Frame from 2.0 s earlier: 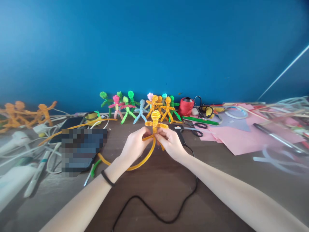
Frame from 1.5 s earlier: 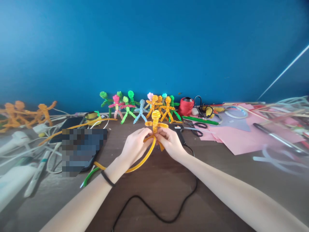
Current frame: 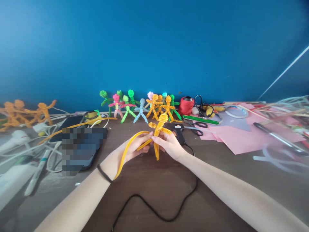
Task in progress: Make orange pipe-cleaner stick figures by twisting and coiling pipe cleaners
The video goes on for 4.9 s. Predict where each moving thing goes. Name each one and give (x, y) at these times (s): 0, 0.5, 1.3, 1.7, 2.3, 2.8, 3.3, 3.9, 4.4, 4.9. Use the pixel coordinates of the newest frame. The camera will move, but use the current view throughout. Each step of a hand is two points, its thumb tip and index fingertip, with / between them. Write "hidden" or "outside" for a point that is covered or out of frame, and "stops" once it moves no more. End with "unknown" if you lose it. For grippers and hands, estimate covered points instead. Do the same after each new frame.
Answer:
orange pipe-cleaner stick figure: (158, 131) (159, 130) (164, 125) (165, 124) (158, 130) (160, 128) (166, 125) stops
long orange pipe cleaner: (126, 148) (149, 132) (119, 147) (121, 149) (111, 142) (105, 153) (112, 156) (145, 148) (148, 145) (106, 161)
left hand: (155, 134)/(154, 140) (148, 129)/(149, 129) (156, 137)/(156, 145) (159, 141)/(158, 151) (147, 129)/(145, 137) (152, 139)/(151, 146) (159, 143)/(155, 156) (155, 128)/(157, 134) (155, 131)/(156, 140) (160, 144)/(159, 155)
right hand: (152, 137)/(151, 139) (153, 134)/(156, 138) (159, 128)/(160, 131) (160, 127)/(162, 131) (154, 136)/(157, 140) (156, 132)/(158, 137) (161, 127)/(162, 131) (160, 126)/(161, 131) (158, 129)/(160, 135) (159, 128)/(162, 133)

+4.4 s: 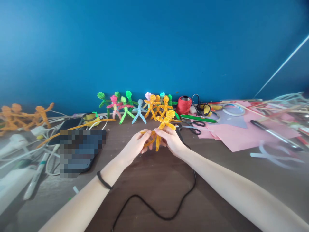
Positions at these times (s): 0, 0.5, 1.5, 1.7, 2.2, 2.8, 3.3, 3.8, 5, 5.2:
long orange pipe cleaner: (146, 146) (104, 163) (103, 156) (107, 157) (112, 159) (103, 158) (106, 160) (119, 161) (99, 168) (105, 166)
left hand: (152, 131)/(153, 140) (157, 145)/(157, 155) (149, 137)/(148, 145) (153, 140)/(153, 149) (155, 144)/(156, 156) (147, 131)/(145, 140) (153, 137)/(152, 148) (158, 145)/(157, 156) (150, 135)/(150, 145) (153, 137)/(153, 149)

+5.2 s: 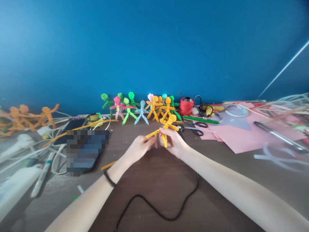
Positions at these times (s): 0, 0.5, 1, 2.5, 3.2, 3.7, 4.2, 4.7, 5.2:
long orange pipe cleaner: (110, 165) (112, 166) (112, 166) (123, 158) (120, 151) (110, 154) (114, 162) (108, 165) (108, 152)
left hand: (156, 138)/(156, 149) (158, 137)/(157, 153) (156, 135)/(151, 155) (159, 144)/(159, 151) (153, 139)/(151, 148) (150, 134)/(145, 143) (159, 140)/(158, 154) (156, 140)/(155, 153) (146, 135)/(142, 143)
right hand: (160, 129)/(162, 135) (161, 128)/(163, 133) (160, 130)/(160, 134) (157, 131)/(160, 138) (156, 134)/(158, 139) (156, 135)/(159, 139) (160, 129)/(164, 135) (157, 132)/(162, 137) (154, 136)/(158, 140)

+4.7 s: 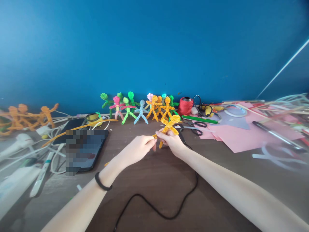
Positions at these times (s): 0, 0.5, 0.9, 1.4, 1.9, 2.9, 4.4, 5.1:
long orange pipe cleaner: (107, 164) (108, 152) hidden hidden hidden hidden (114, 159) (109, 150)
left hand: (155, 140)/(154, 152) (146, 135)/(142, 143) (151, 139)/(152, 145) (155, 143)/(157, 152) (151, 136)/(149, 146) (156, 140)/(153, 153) (157, 147)/(156, 158) (148, 136)/(143, 145)
right hand: (156, 132)/(161, 136) (153, 135)/(157, 139) (157, 132)/(159, 136) (160, 128)/(162, 134) (155, 134)/(158, 139) (157, 130)/(160, 136) (155, 134)/(159, 141) (154, 137)/(160, 143)

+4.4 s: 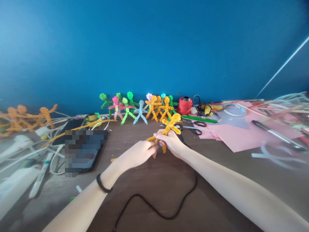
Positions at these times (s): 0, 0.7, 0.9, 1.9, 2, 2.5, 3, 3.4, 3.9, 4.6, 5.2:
long orange pipe cleaner: (113, 160) (108, 151) (110, 151) (117, 154) (114, 153) (114, 155) (115, 156) (116, 158) (112, 142) (153, 140) (114, 151)
left hand: (156, 147)/(155, 158) (147, 137)/(142, 145) (145, 139)/(145, 147) (155, 142)/(152, 152) (151, 139)/(149, 147) (148, 137)/(146, 145) (156, 143)/(156, 155) (153, 145)/(153, 153) (145, 135)/(143, 141) (153, 145)/(155, 153) (148, 137)/(146, 145)

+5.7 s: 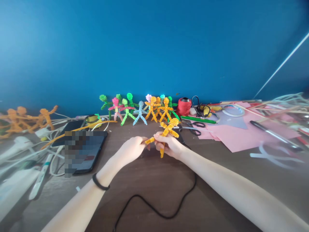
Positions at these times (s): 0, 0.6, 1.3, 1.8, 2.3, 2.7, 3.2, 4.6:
long orange pipe cleaner: hidden hidden hidden hidden (155, 141) hidden hidden (151, 136)
left hand: (147, 142)/(149, 149) (154, 145)/(154, 157) (150, 136)/(141, 144) (151, 138)/(148, 148) (156, 146)/(156, 158) (152, 137)/(149, 148) (150, 135)/(147, 146) (150, 139)/(154, 145)

